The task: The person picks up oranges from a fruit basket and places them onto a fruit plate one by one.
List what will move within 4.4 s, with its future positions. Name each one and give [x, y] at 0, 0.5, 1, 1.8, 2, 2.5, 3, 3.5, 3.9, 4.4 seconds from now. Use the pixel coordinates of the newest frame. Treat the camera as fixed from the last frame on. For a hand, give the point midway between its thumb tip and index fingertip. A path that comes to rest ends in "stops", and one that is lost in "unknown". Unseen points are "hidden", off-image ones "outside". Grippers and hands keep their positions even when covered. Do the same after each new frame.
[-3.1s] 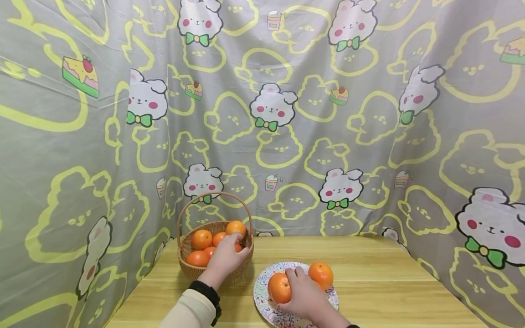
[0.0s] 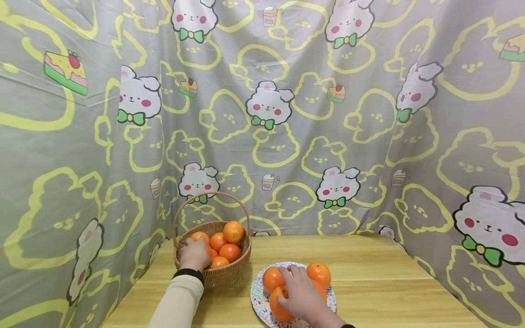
orange: hidden [204, 246] [231, 240] [266, 249] [272, 253] [283, 255] [292, 253] [295, 264] [293, 271] [292, 279]
left hand: [211, 252] [219, 244] [241, 239] [275, 248] [279, 252] [287, 259] [286, 260] [256, 252] [244, 251] [235, 250]
right hand: [283, 284] [284, 281] [284, 273] [278, 256] [278, 255] [287, 253] [295, 253] [299, 265] [297, 270] [297, 281]

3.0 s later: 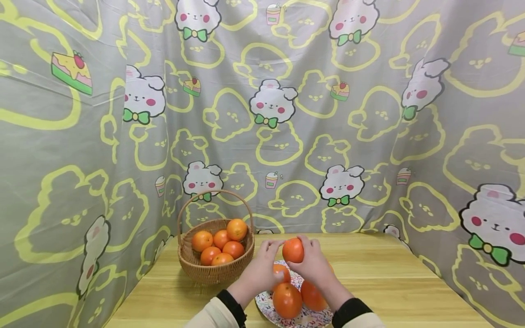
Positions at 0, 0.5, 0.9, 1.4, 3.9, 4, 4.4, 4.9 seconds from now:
orange: [294, 251] [298, 262] [296, 269] [295, 277] [295, 267] [295, 266] [294, 262] [292, 260]
orange: [222, 261] [222, 261] hidden hidden hidden [224, 257] [227, 245] [232, 240]
left hand: [288, 258] [259, 249] [247, 249] [239, 248] unknown
right hand: [298, 251] [302, 263] [300, 268] [300, 279] [298, 263] [297, 263] [297, 261] [294, 258]

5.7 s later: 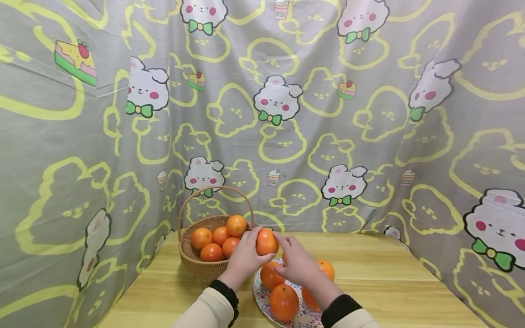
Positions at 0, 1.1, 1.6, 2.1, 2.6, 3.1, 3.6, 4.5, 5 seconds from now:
orange: [267, 242] [290, 256] [293, 268] [293, 274] stops
left hand: [273, 241] [281, 247] [258, 239] [253, 240] [234, 236] [224, 248] [224, 255] stops
right hand: [279, 251] [295, 258] [295, 268] [300, 269] [303, 266] stops

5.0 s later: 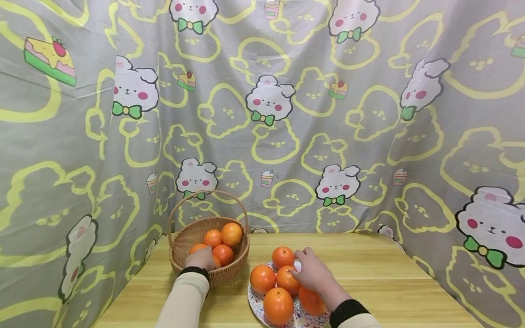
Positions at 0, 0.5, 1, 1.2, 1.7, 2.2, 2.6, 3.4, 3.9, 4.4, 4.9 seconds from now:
orange: [210, 261] [221, 245] [235, 240] [244, 241] [267, 249] [275, 253] [276, 253] [292, 285] [295, 290] [293, 302] [295, 308]
left hand: [219, 257] [228, 244] [242, 239] [252, 240] [276, 250] [284, 255] [283, 256] [245, 242] [235, 243] [230, 246] [222, 244]
right hand: [298, 267] [292, 264] [279, 262] [274, 253] [274, 243] [276, 247] [277, 249] [291, 289] [295, 293] [290, 310] [287, 311]

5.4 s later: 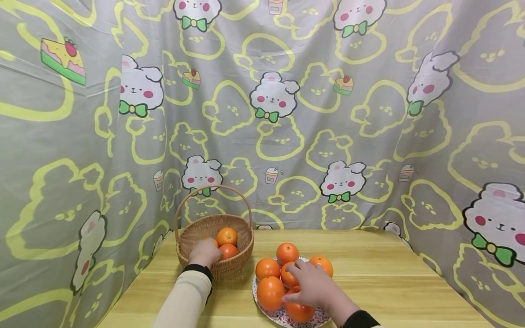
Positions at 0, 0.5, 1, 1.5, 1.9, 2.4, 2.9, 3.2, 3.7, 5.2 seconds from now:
orange: hidden hidden hidden [220, 251] [235, 232] [265, 240] [277, 244] [289, 240] [308, 239] [301, 255]
left hand: [221, 252] [219, 257] [223, 258] [229, 245] [242, 231] [274, 238] [286, 240] [280, 241] [269, 244] [262, 245]
right hand: [290, 288] [293, 270] [305, 254] [305, 249] [298, 246] [281, 243] [283, 245] [292, 239] [310, 238] [307, 254]

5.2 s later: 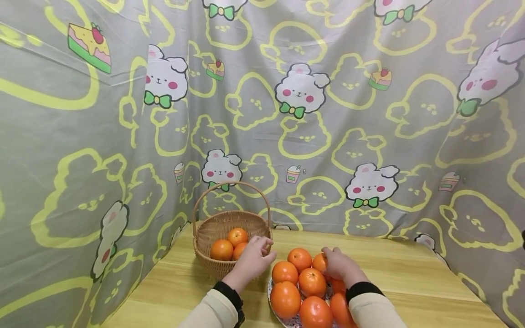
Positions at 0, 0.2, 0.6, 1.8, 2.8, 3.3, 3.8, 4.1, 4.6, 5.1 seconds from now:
orange: [242, 251] [242, 251] hidden [244, 252] [242, 250] [253, 235] [278, 239] [290, 242] [318, 244] [327, 262]
left hand: [281, 250] [280, 248] [268, 238] [253, 252] [250, 248] [259, 232] [286, 234] [294, 233] [298, 242] [282, 244]
right hand: [329, 263] [330, 264] [325, 261] [312, 259] [311, 263] [299, 258] [293, 250] [299, 243] [322, 243] [331, 261]

